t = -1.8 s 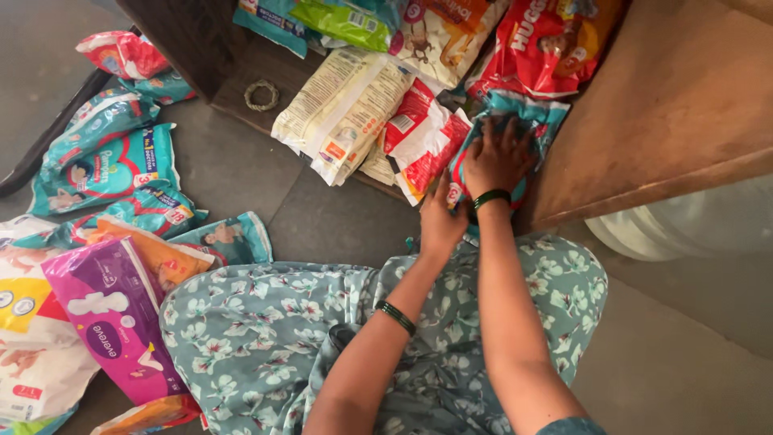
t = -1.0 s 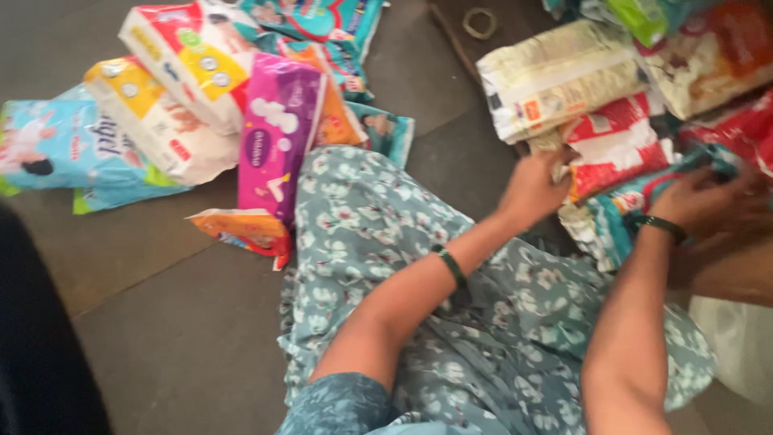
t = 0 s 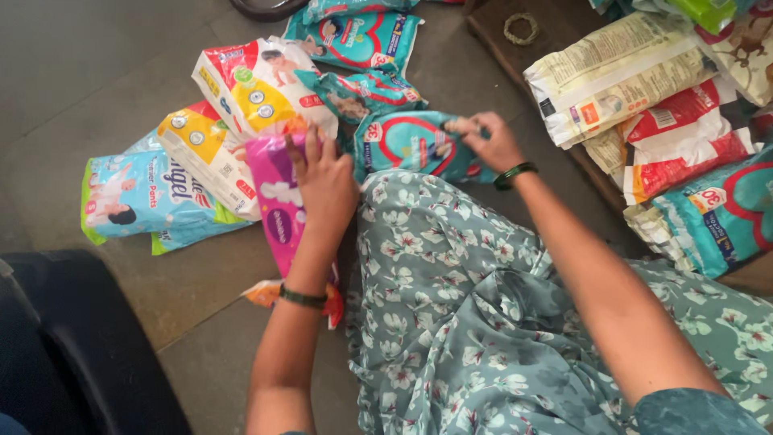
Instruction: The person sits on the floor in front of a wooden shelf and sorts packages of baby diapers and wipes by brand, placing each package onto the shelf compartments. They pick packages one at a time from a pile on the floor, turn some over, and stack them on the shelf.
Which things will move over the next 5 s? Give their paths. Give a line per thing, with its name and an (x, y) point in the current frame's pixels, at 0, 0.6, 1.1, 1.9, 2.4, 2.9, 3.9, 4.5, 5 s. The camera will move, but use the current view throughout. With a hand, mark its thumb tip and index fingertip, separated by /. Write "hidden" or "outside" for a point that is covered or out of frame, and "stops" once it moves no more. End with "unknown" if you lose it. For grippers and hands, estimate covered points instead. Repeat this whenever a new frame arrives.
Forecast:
teal Pampers pack marked 32: (417, 147) (530, 98) (587, 117) (450, 235) (496, 280) outside hidden hidden hidden
crumpled teal Pampers pack: (368, 94) (379, 107) (385, 104) (357, 200) (429, 176) hidden hidden hidden hidden
teal Pampers pack marked 38: (356, 39) (356, 39) (356, 39) (356, 39) (356, 39) (356, 39) (356, 39) (359, 41) (349, 65)
teal Pampers pack with white seam: (356, 6) (356, 6) (356, 6) (356, 6) (356, 6) (356, 6) (356, 6) (350, 7) (350, 34)
purple Evereve pad pack: (285, 199) (306, 225) stops
left hand: (347, 169)/(345, 165) (392, 150)/(355, 107) (390, 101)/(380, 96) (399, 239)/(393, 224) (442, 263)/(438, 219) (527, 161)/(524, 132) (425, 51)/(391, 53) (396, 55)/(375, 79) (403, 53)/(380, 65)
right hand: (463, 135)/(464, 121) (655, 43)/(638, 26) (699, 104)/(700, 71) (496, 223)/(519, 175) (500, 304)/(489, 234) outside outside (394, 25)/outside (411, 68)/(388, 37)

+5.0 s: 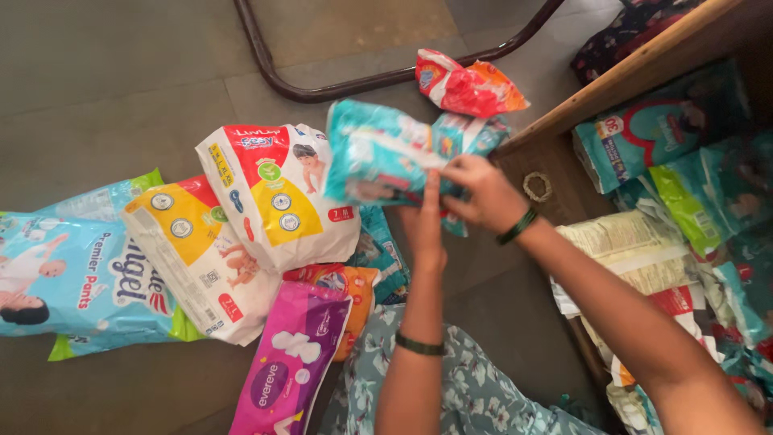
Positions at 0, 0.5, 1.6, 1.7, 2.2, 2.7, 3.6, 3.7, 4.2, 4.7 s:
teal Pampers pack marked 38: (386, 187) (319, 230) (417, 310) (429, 326) (555, 317) (579, 321) hidden hidden hidden hidden
teal Pampers pack with white seam: (386, 147) (330, 167) (366, 201) (380, 221) hidden hidden hidden hidden hidden hidden
teal Pampers pack marked 30: (471, 135) (440, 169) (472, 225) (486, 243) (597, 361) (608, 386) (529, 189) (534, 191) (567, 179) (583, 187)
left hand: (433, 180)/(398, 175) (367, 194)/(347, 193) (458, 267)/(445, 247) (466, 283)/(451, 259) (524, 322)/(516, 293) (554, 347)/(557, 332) (520, 181)/(498, 149) (530, 183)/(513, 149) (526, 197)/(495, 166) (525, 192)/(479, 171)
right hand: (442, 201)/(428, 167) (459, 173)/(484, 154) (514, 300)/(533, 261) (517, 330)/(534, 277) (628, 388)/(648, 333) (600, 395)/(597, 364) (514, 194)/(512, 190) (524, 189)/(520, 194) (556, 177)/(598, 193) (565, 214)/(591, 196)

